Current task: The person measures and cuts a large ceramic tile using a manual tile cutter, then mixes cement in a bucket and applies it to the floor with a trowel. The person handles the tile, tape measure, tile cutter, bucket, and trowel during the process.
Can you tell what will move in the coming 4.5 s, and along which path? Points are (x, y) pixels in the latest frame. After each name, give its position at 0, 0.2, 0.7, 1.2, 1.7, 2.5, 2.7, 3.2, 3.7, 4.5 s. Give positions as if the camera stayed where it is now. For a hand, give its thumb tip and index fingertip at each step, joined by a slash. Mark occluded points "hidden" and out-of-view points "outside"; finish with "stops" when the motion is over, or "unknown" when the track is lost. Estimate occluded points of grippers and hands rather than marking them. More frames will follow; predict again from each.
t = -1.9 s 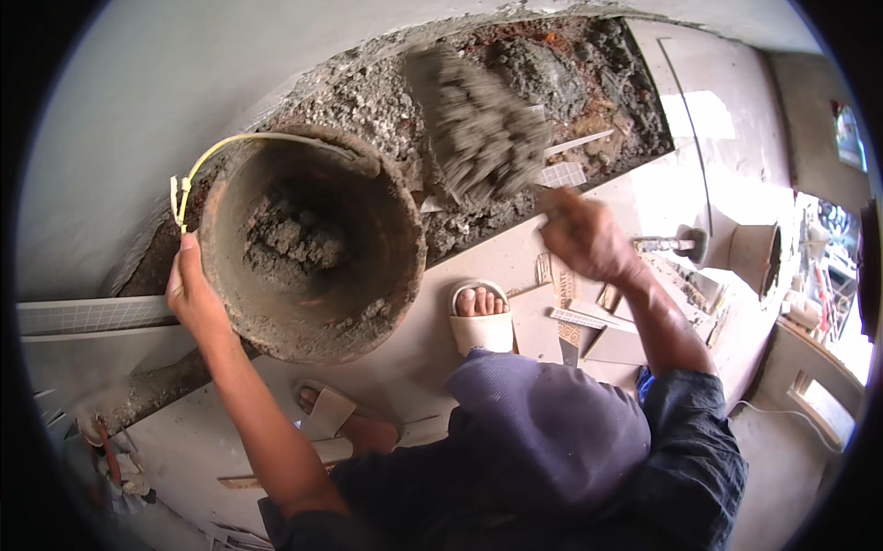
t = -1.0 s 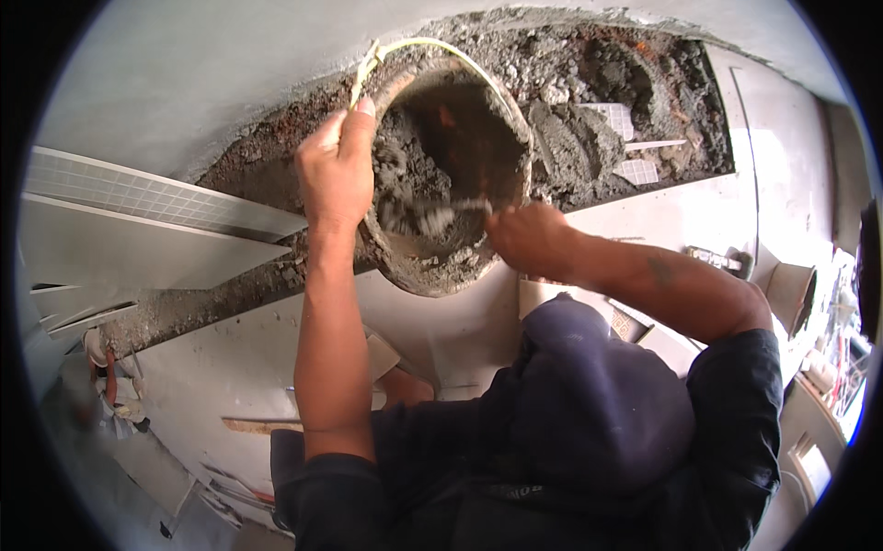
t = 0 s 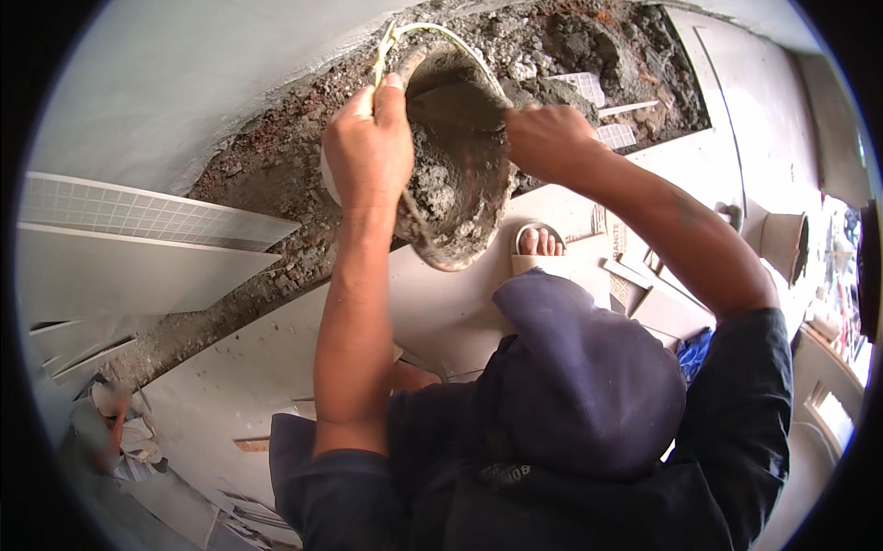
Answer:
mortar bucket with yellow handle: (441, 156) (441, 164) (411, 185) (379, 166) (389, 159) (356, 174) (361, 175) (367, 173) (377, 165) (397, 163)
steel trowel with wooden handle: (480, 113) (466, 148) (429, 229) (578, 105) (478, 218) (382, 132) (353, 181) (351, 178) (408, 199) (416, 158)
left hand: (388, 84)/(393, 102) (389, 97)/(395, 114) (303, 168)/(312, 162) (262, 148)/(274, 145) (291, 124)/(310, 140) (248, 134)/(252, 137) (257, 135)/(258, 138) (271, 128)/(270, 128) (289, 109)/(290, 113) (324, 105)/(329, 116)
right hand: (524, 148)/(531, 138) (506, 175)/(503, 163) (466, 249)/(463, 234) (611, 166)/(611, 148) (548, 234)/(529, 209) (435, 166)/(438, 152) (409, 213)/(401, 192) (408, 218)/(408, 211) (467, 226)/(445, 203) (463, 175)/(463, 170)

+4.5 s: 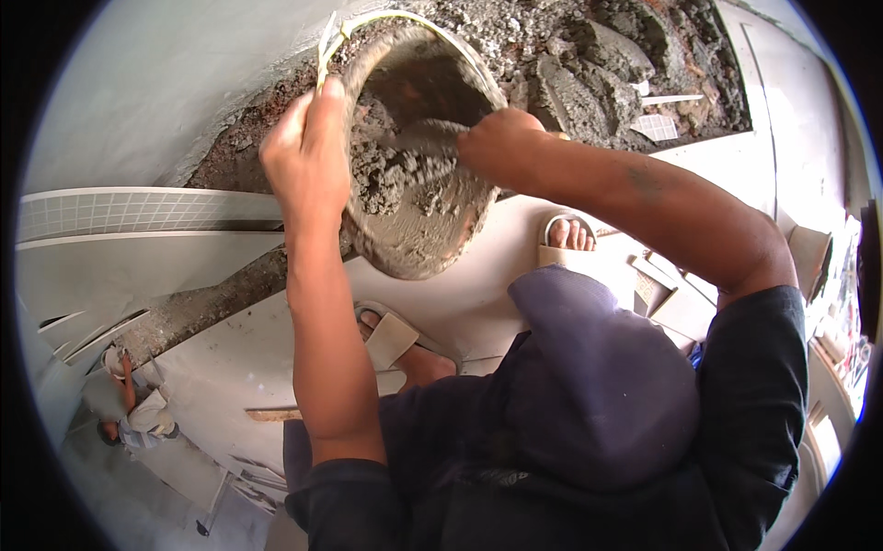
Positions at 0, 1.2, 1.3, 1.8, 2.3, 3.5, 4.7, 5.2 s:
mortar bucket with yellow handle: (417, 152) (405, 133) (411, 134) (404, 138) (416, 135) (289, 307) hidden hidden
steel trowel with wooden handle: (439, 138) (498, 98) (452, 99) (413, 88) (457, 168) hidden (654, 61) (700, 65)
left hand: (329, 85)/(337, 95) (292, 51)/(300, 65) (301, 53)/(302, 66) (305, 58)/(308, 69) (331, 52)/(332, 68) (213, 325)/(209, 322) (212, 368)/(213, 364) (178, 359)/(171, 345)
right hand: (491, 160)/(491, 153) (575, 155)/(561, 120) (504, 143)/(489, 113) (485, 130)/(467, 101) (507, 177)/(487, 148) (728, 163)/(728, 155) (673, 103)/(685, 109) (718, 88)/(717, 108)

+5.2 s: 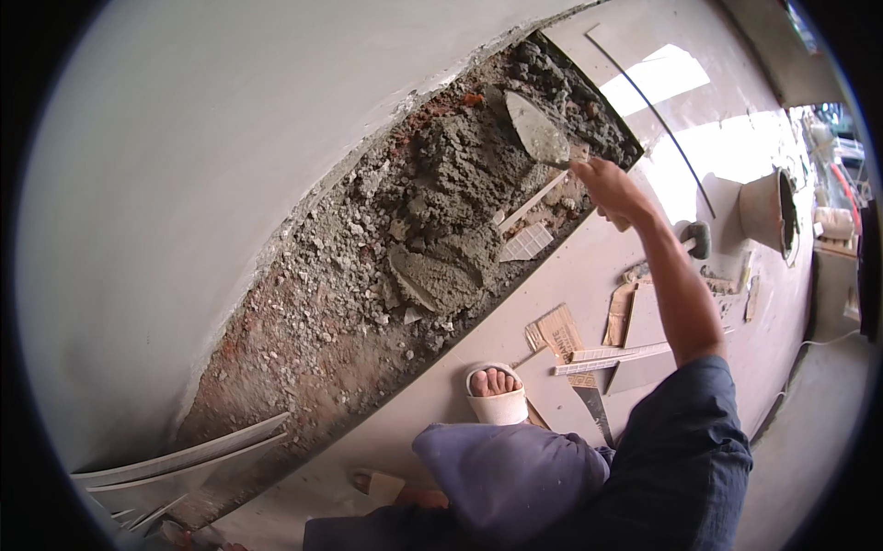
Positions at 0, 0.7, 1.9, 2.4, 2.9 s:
steel trowel with wooden handle: (548, 141) (565, 77) (387, 225) (519, 192) (562, 155)
left hand: (237, 538)/(229, 529) (255, 501)/(254, 491) (276, 546)/(278, 533) outside/(275, 537) (275, 541)/(272, 528)
right hand: (574, 157)/(585, 174) (574, 92)/(574, 117) (410, 260)/(422, 248) (543, 221)/(557, 214) (573, 185)/(585, 188)

